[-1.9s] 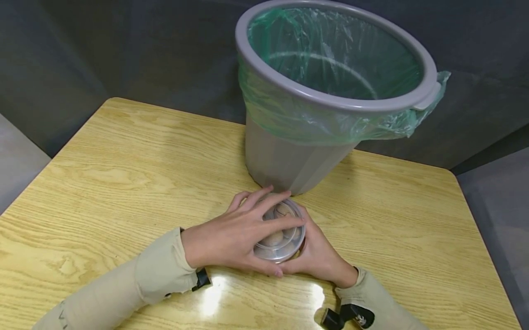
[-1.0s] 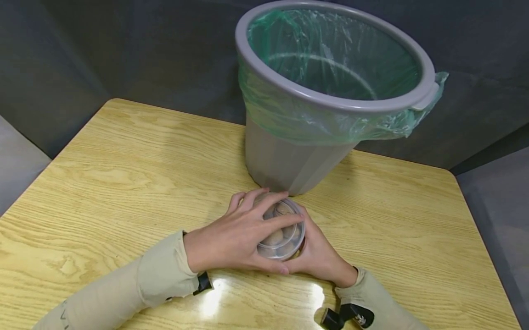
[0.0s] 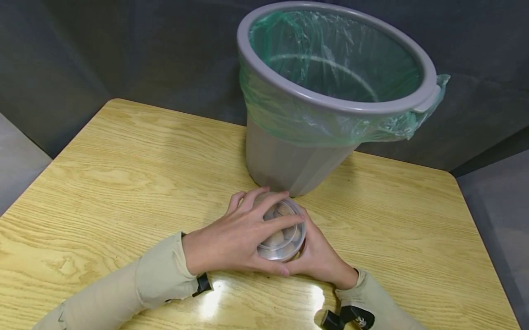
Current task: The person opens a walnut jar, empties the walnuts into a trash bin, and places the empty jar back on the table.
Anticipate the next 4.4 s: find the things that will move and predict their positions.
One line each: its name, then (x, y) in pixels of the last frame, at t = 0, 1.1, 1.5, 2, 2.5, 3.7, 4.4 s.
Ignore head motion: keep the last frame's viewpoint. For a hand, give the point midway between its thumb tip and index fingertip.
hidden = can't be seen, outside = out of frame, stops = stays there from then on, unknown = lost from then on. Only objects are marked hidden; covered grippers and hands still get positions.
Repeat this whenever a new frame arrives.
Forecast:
clear round plastic jar lid: (275, 228) (274, 227) (273, 225) (272, 221) (269, 217) hidden (265, 213)
left hand: (303, 243) (303, 241) (302, 240) (299, 240) (296, 234) unknown

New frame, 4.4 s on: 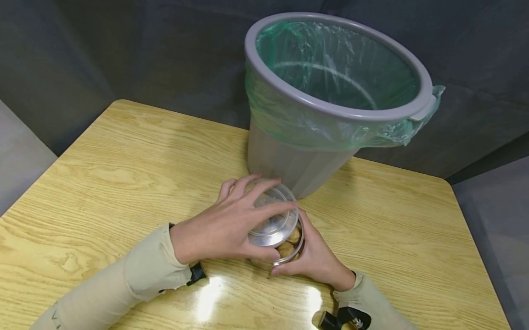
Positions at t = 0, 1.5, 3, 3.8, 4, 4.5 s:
clear round plastic jar lid: (267, 214) (262, 208) (258, 205) (256, 201) stops
left hand: (294, 229) (290, 224) (287, 221) (284, 218) (284, 216) (280, 213)

